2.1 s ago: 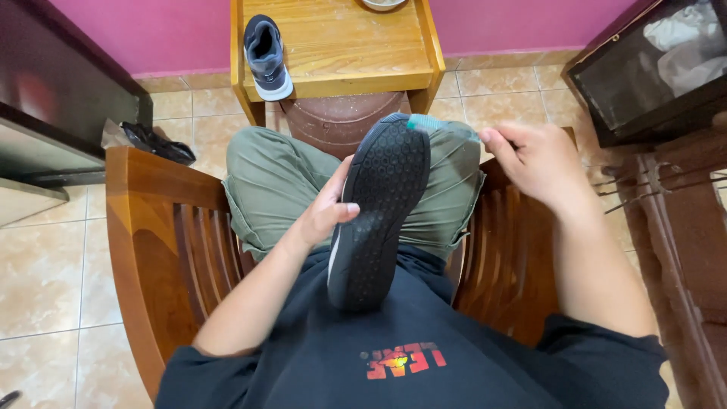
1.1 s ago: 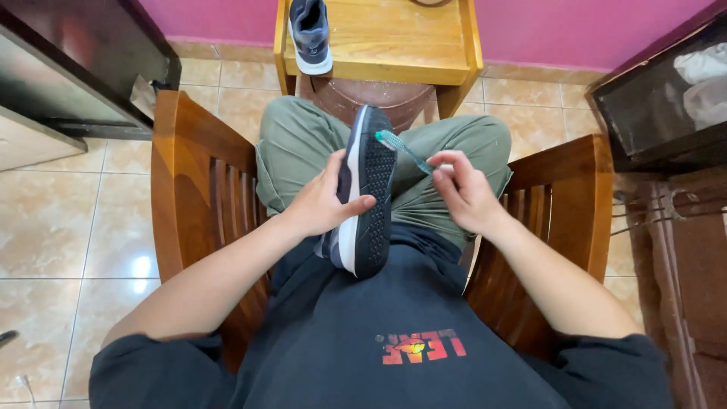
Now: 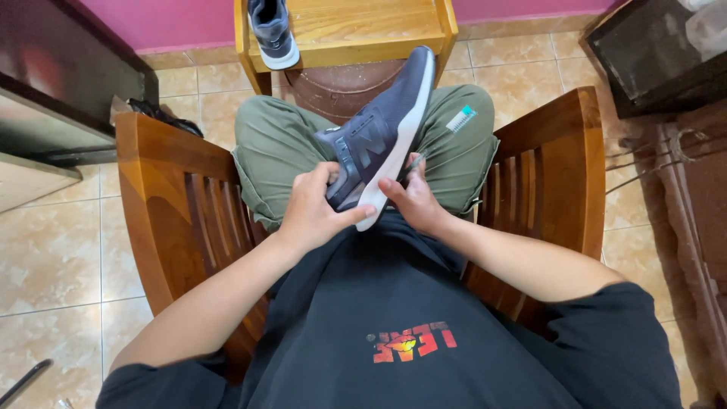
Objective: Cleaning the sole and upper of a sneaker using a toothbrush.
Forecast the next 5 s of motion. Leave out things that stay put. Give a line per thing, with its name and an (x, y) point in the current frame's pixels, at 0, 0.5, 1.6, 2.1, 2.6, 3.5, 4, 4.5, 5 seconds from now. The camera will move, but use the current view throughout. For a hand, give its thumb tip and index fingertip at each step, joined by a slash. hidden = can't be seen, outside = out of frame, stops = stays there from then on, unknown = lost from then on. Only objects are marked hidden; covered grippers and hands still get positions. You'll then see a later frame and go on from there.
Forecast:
navy sneaker with white midsole: (381, 139) (344, 158) (340, 166) (343, 166) (360, 169) stops
teal toothbrush: (437, 141) (401, 138) (376, 169) (393, 160) (405, 153) (390, 171) (395, 169) (406, 157) (415, 149)
left hand: (373, 214)/(339, 179) (328, 205)/(313, 174) (327, 215)/(305, 199) (329, 217)/(315, 195) (338, 216)/(341, 201) (336, 227)/(332, 201) stops
right hand: (384, 178)/(404, 159) (414, 145)/(417, 155) (397, 178)/(395, 178) (411, 169)/(408, 168) (416, 160)/(419, 162) (404, 174)/(405, 176) (409, 176)/(410, 178) (417, 165)/(425, 168) (424, 158)/(436, 160)

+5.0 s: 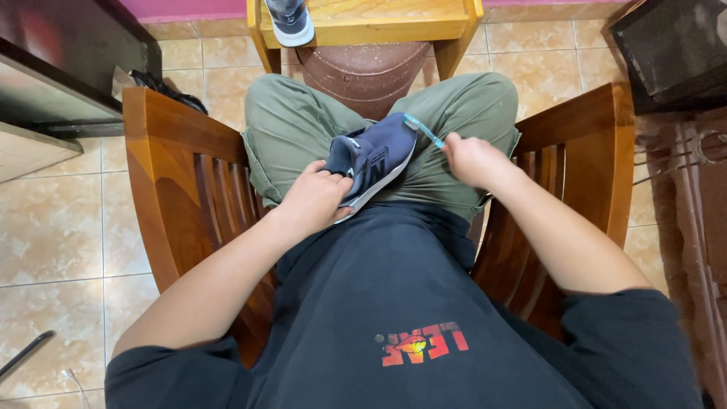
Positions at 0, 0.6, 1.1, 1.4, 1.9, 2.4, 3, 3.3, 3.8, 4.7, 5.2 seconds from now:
navy sneaker with white midsole: (373, 160) (368, 159) (353, 164) (356, 165) (357, 164) (356, 168) (365, 166) (359, 163) (359, 158) (359, 153) (358, 143)
teal toothbrush: (434, 139) (437, 136) (435, 150) (426, 150) (386, 200) (403, 157) (399, 157) (399, 156) (417, 127) (409, 141) (393, 158)
left hand: (349, 212)/(344, 189) (348, 196)/(342, 179) (341, 178)/(327, 181) (347, 178)/(329, 178) (337, 172)/(325, 183) (334, 173)/(325, 185) (366, 222)/(336, 163) (343, 220)/(332, 161) (310, 206)/(323, 148) (334, 191)/(309, 142) (317, 142)/(309, 135)
right hand: (443, 149)/(455, 152) (445, 151)/(455, 151) (453, 170)/(460, 165) (439, 167)/(450, 166) (407, 208)/(402, 210) (415, 172)/(423, 173) (413, 172)/(421, 173) (414, 173)/(423, 174) (433, 147)/(434, 138) (429, 168)/(432, 161) (412, 185)/(410, 178)

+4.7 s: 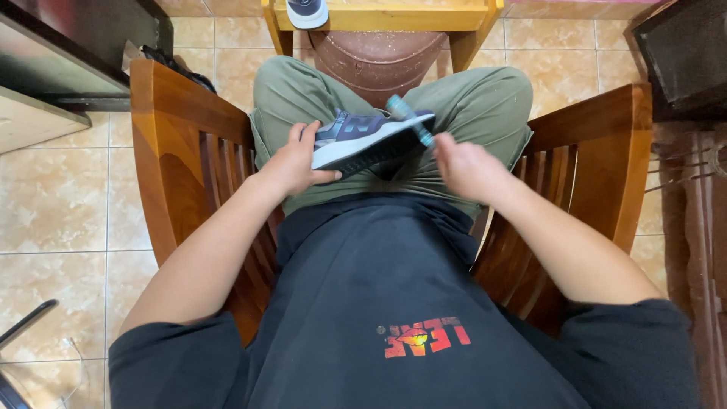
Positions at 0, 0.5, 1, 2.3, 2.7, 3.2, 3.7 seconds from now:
navy sneaker with white midsole: (366, 140) (366, 129) (369, 136) (362, 153) (374, 155) (382, 100) (380, 83)
teal toothbrush: (418, 130) (400, 146) (421, 113) (447, 112) (445, 112) (494, 77) (497, 78)
left hand: (338, 176)/(315, 125) (324, 125)/(316, 118) (331, 148)/(321, 127) (420, 366)/(447, 374) (344, 220)/(345, 135) (338, 137)/(348, 59) (342, 111)/(316, 39)
right hand: (436, 158)/(439, 152) (418, 175)/(416, 168) (432, 140)/(427, 142) (429, 108)/(441, 122) (429, 109)/(440, 121) (461, 79)/(460, 89) (464, 80)/(463, 94)

